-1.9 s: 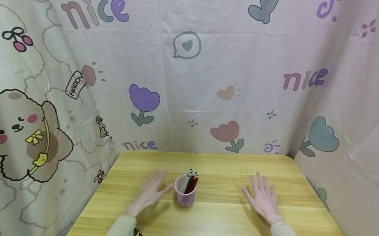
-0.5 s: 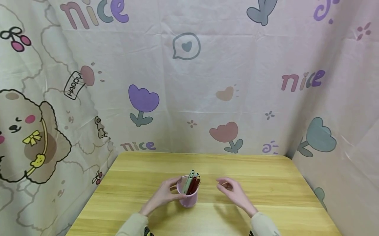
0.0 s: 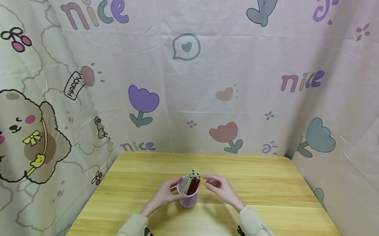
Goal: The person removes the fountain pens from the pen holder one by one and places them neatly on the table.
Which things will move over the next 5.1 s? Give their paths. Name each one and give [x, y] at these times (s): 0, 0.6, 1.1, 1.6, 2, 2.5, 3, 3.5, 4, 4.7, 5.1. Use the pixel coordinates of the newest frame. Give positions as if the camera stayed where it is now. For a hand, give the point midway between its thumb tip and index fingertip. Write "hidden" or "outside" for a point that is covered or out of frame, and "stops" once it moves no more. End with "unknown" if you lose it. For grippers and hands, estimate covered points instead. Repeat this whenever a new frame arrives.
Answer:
dark red fountain pen: [195, 187] [195, 187] [195, 187] [195, 187] [195, 187] [198, 184] [204, 180] [213, 174] [224, 175] [226, 185] [231, 192]
right hand: [201, 184] [195, 183] [193, 185] [193, 185] [194, 185] [198, 180] [208, 175] [221, 169] [227, 167] [226, 176] [225, 180]

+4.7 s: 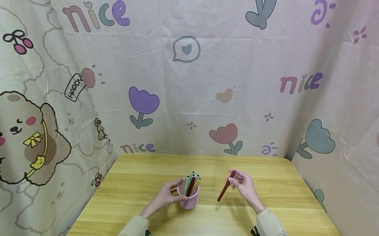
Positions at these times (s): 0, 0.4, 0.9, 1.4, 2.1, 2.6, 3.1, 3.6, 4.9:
dark red fountain pen: [226, 186] [230, 194] [229, 200] [226, 205] [227, 212] [224, 213] [222, 214] [223, 215] [228, 223]
right hand: [226, 177] [225, 181] [225, 187] [225, 191] [223, 196] [222, 196] [222, 196] [222, 196] [223, 191]

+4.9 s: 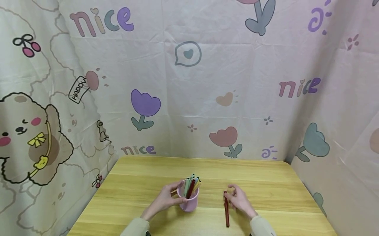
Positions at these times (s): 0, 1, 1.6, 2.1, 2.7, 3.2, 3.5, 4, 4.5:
yellow fountain pen: [196, 187] [196, 187] [196, 188] [198, 186] [201, 184] [206, 182] [211, 178] [222, 181] [228, 185]
right hand: [223, 193] [195, 185] [193, 188] [196, 185] [201, 182] [208, 178] [215, 176] [225, 176] [227, 180]

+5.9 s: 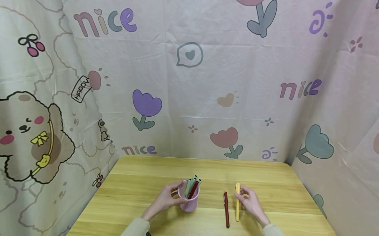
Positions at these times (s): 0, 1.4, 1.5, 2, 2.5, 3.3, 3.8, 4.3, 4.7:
yellow fountain pen: [237, 202] [236, 210] [235, 210] [234, 210] [232, 210] [231, 212] [230, 212] [230, 210] [234, 212]
right hand: [233, 194] [230, 201] [230, 202] [230, 201] [229, 202] [229, 203] [228, 203] [229, 202] [229, 198]

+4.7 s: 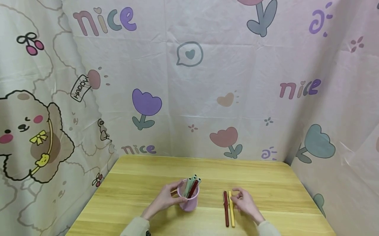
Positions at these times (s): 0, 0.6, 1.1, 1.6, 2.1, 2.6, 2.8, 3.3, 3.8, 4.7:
dark red fountain pen: [192, 189] [192, 189] [192, 189] [192, 189] [193, 189] [195, 191] [195, 191] [195, 191] [196, 191] [201, 187]
right hand: [229, 197] [218, 192] [204, 192] [195, 188] [192, 188] [193, 189] [193, 190] [192, 191] [194, 190] [203, 186]

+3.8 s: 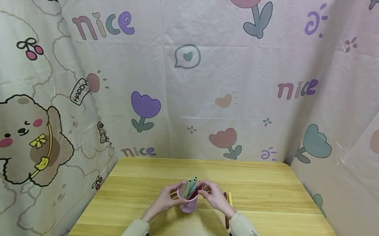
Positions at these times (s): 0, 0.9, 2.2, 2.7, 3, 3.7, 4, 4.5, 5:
dark red fountain pen: [195, 192] [200, 188] [223, 187] [234, 195] [234, 198] [239, 207] [239, 210] stops
right hand: [194, 192] [202, 187] [225, 173] [230, 178] [232, 183] [235, 192] [234, 194] [231, 197] [231, 199]

